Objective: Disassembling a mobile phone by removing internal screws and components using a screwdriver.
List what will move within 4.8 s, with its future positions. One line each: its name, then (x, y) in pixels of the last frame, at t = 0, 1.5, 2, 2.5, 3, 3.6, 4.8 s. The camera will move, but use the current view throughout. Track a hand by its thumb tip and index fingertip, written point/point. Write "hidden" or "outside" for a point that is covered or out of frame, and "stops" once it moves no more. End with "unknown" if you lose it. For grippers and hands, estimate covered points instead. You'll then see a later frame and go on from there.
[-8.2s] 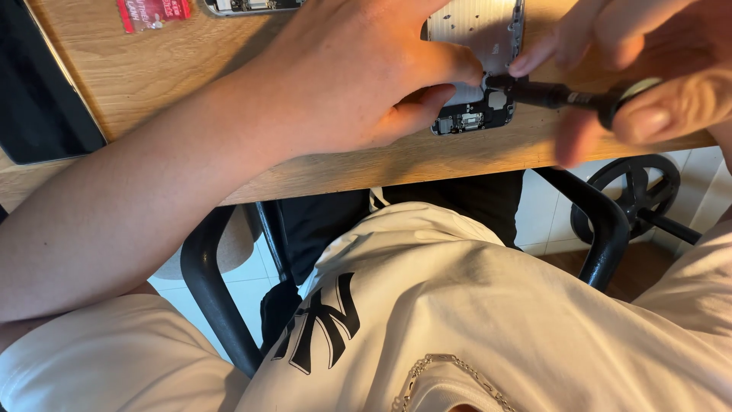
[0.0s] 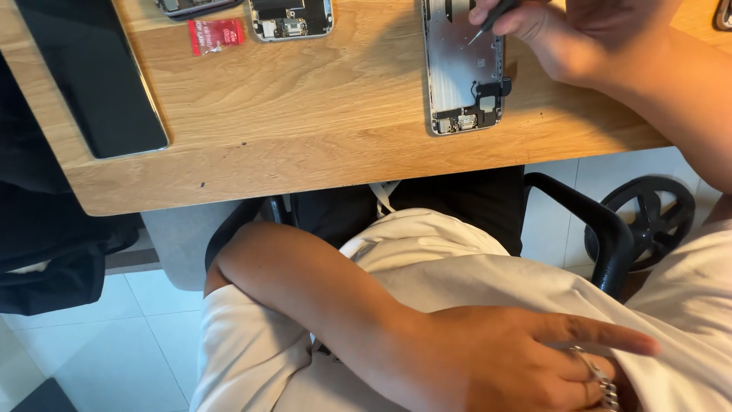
black precision screwdriver: (501, 9) (509, 19) outside outside outside outside (596, 9)
left hand: (526, 335)/(524, 344) outside (463, 211)/(468, 249) (480, 41)/(471, 43) (477, 36)/(469, 33) (477, 43)/(471, 36) (476, 51)/(467, 39)
right hand: (492, 22)/(482, 20) (501, 15)/(503, 42) unknown

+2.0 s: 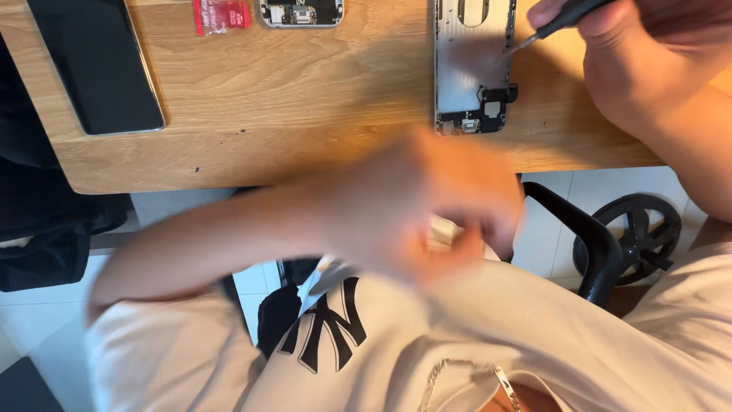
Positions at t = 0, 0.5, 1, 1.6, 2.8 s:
black precision screwdriver: (562, 8) outside outside outside (614, 27)
left hand: (474, 216)/(477, 254) (501, 47)/(493, 49) (500, 42)/(493, 39) (500, 49)/(495, 42) (497, 57)/(490, 45)

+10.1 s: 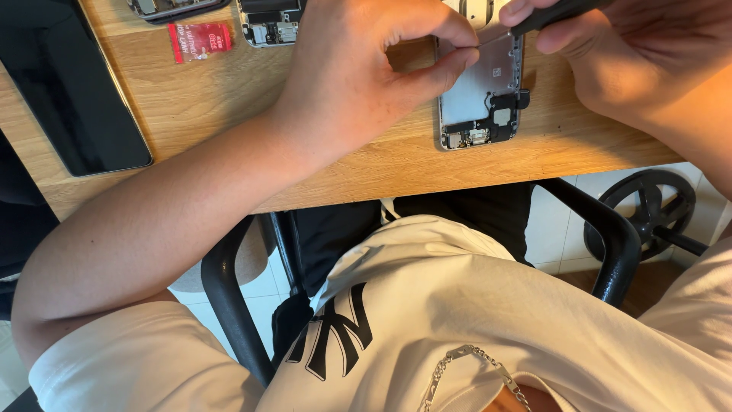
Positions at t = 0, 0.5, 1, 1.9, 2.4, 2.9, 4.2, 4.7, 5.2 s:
black precision screwdriver: hidden hidden (578, 45) (560, 71) (557, 94) (561, 100) hidden hidden outside
left hand: (475, 51)/(473, 52) (476, 54)/(473, 52) (461, 96)/(469, 64) (446, 116)/(476, 67) (446, 113)/(482, 76) (450, 108)/(482, 64) (419, 49)/(463, 20) (421, 45)/(463, 21) (482, 59)/(476, 46)

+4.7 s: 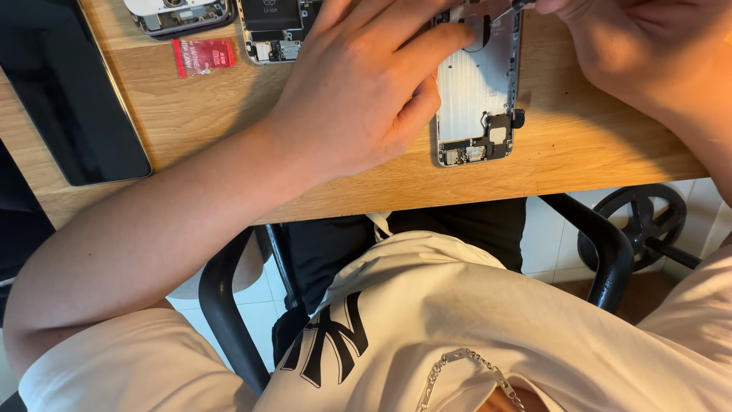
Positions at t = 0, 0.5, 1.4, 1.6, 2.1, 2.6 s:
black precision screwdriver: hidden (585, 23) (597, 27) (599, 26) (603, 29) (607, 30)
left hand: (424, 63)/(465, 41) (483, 79)/(478, 66) (493, 77)/(478, 69) (491, 75)/(481, 74) (488, 73)/(487, 73) (490, 79)/(491, 72)

